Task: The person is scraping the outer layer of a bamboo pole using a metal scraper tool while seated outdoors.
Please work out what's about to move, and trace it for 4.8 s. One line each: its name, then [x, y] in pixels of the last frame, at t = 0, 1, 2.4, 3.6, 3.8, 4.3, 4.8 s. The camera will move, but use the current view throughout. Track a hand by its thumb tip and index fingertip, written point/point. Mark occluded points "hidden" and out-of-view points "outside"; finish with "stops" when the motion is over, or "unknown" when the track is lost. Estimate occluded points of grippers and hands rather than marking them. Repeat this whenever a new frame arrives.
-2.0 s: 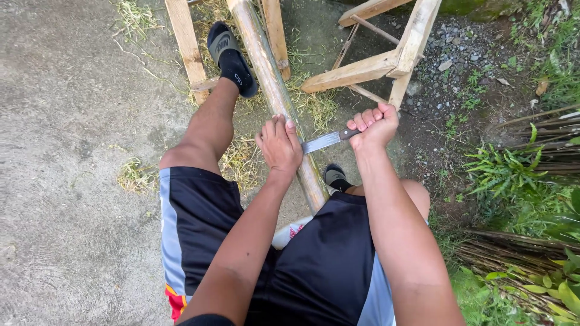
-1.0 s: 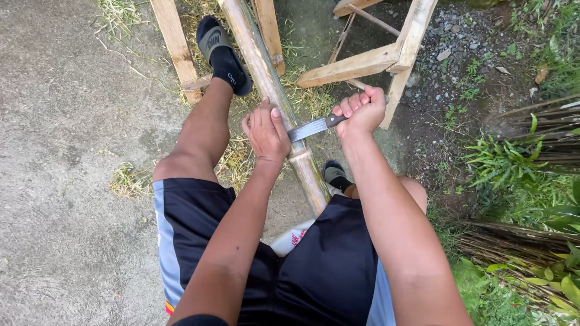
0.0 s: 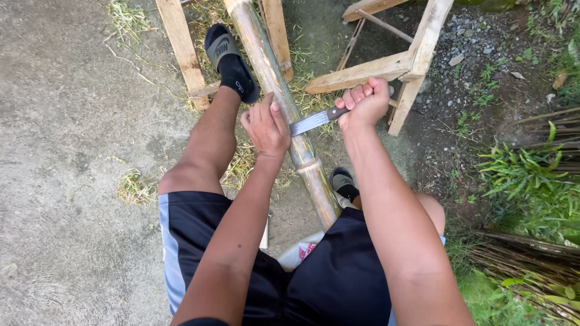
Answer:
metal knife with dark handle: [326, 115] [320, 103] outside [400, 122] [403, 121] [408, 65] [399, 101]
left hand: [274, 102]/[272, 91] [268, 91]/[269, 81] outside [323, 154]/[271, 135] [320, 154]/[270, 135] [321, 154]/[274, 134] [323, 154]/[276, 133]
right hand: [374, 75]/[372, 94] [371, 65]/[369, 83] outside [412, 92]/[403, 105] [428, 86]/[409, 105] [436, 96]/[421, 89] [395, 96]/[392, 108]

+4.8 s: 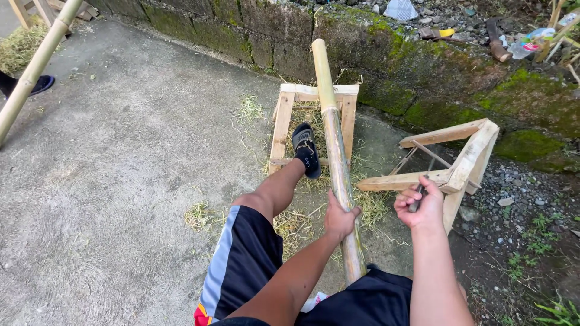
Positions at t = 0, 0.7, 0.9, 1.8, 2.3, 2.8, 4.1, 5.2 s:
metal knife with dark handle: [423, 184] [424, 189] [421, 190] [359, 201] [369, 223] [365, 216] [353, 178] [340, 127]
scraped bamboo pole: [336, 158] [337, 159] [335, 159] [349, 168] stops
left hand: [359, 210]/[328, 188] [358, 209]/[326, 188] [357, 215]/[329, 192] [359, 236]/[359, 232] [341, 219]/[354, 221] [323, 202]/[342, 212] [310, 167]/[330, 174] [302, 118]/[324, 129]
right hand: [421, 180]/[418, 188] [411, 183]/[406, 185] [405, 188]/[403, 187] [358, 204]/[379, 222] [353, 224]/[384, 224] [347, 218]/[379, 217] [337, 182]/[366, 179] [326, 130]/[352, 129]

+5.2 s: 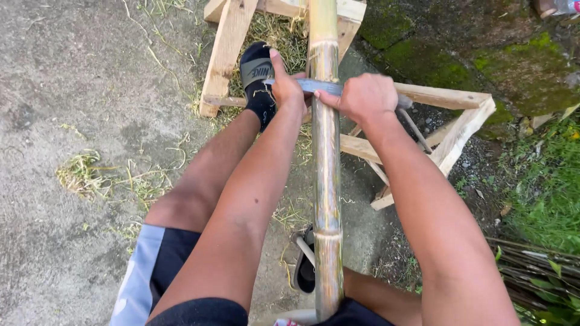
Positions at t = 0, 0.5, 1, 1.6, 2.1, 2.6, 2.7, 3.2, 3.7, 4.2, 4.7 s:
metal knife with dark handle: [335, 90] [338, 62] [337, 63] [336, 60] [334, 55] [409, 77] [414, 114] [399, 174] [354, 217] [348, 251] [352, 263]
scraped bamboo pole: [325, 136] [325, 136] [325, 136] [325, 136] [325, 136] [325, 136] [330, 128] [329, 122] [333, 155] stops
left hand: [272, 53]/[305, 76] [272, 25]/[303, 46] [271, 29]/[295, 50] [267, 16]/[301, 45] [263, 12]/[295, 42] [319, 55]/[297, 65] [341, 88]/[311, 83] [337, 297]/[318, 251] [324, 284]/[305, 247] [316, 244]/[313, 229] [313, 233]/[299, 211]
right hand: [316, 99]/[356, 101] [318, 67]/[357, 69] [319, 72]/[359, 67] [317, 64]/[355, 68] [312, 61]/[352, 68] [419, 77]/[394, 109] [425, 109]/[403, 140] [378, 198]/[377, 205] [345, 227]/[366, 231] [335, 265]/[366, 263] [331, 267]/[363, 265]

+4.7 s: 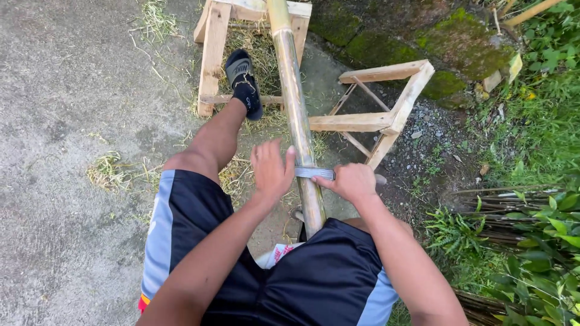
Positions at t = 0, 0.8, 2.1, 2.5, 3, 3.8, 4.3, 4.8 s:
metal knife with dark handle: [329, 174] [330, 171] [326, 166] [326, 166] [326, 166] [326, 164] [320, 157] [314, 138]
left hand: [291, 152]/[279, 139] [304, 147]/[299, 134] [305, 143]/[302, 129] [307, 143]/[304, 132] [308, 142]/[305, 134] [306, 141]/[305, 130] [302, 135]/[302, 133] [293, 112]/[290, 99]
right hand: [313, 181]/[341, 181] [312, 181]/[343, 179] [312, 175]/[339, 173] [312, 175]/[340, 172] [312, 174]/[339, 172] [311, 173]/[339, 171] [305, 166]/[333, 163] [298, 145]/[327, 143]

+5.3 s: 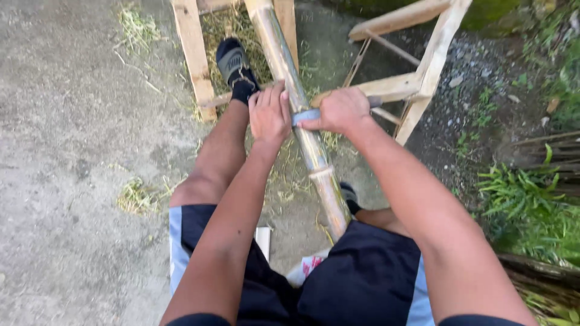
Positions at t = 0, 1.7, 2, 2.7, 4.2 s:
metal knife with dark handle: [316, 115] [277, 12] outside [335, 71] [300, 5]
scraped bamboo pole: [286, 77] [286, 77] [286, 77] [291, 72] [287, 64]
left hand: [284, 91]/[283, 80] outside unknown
right hand: [299, 126]/[325, 112] [257, 22]/[294, 8] outside/[293, 17] [342, 75]/[357, 100] [288, 23]/[325, 15]

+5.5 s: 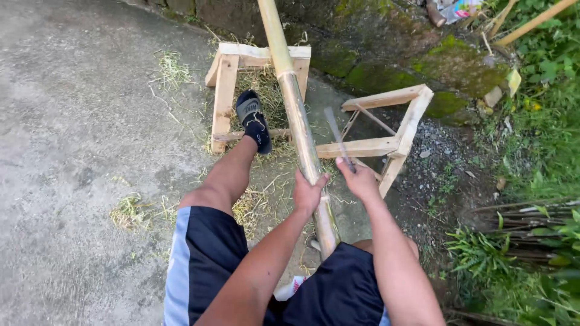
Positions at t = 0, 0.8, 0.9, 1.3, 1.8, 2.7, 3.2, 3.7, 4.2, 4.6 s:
metal knife with dark handle: [342, 148] [334, 195] [334, 194] [336, 197] [341, 203] [334, 184] [332, 177] [336, 184] [338, 189] [333, 181]
left hand: [327, 176]/[303, 167] [300, 186]/[293, 179] [302, 180]/[295, 171] [306, 178]/[297, 165] [308, 187]/[298, 173] [303, 168]/[298, 155] [301, 157]/[292, 142] [304, 167]/[296, 152] [305, 172]/[296, 155] [299, 162]/[288, 148]
right hand: [339, 159]/[345, 173] [322, 205]/[352, 197] [322, 203]/[351, 197] [324, 204]/[354, 201] [327, 211]/[360, 208] [322, 196]/[352, 194] [319, 185]/[351, 185] [322, 195]/[354, 193] [324, 199]/[355, 195] [320, 188]/[350, 184]

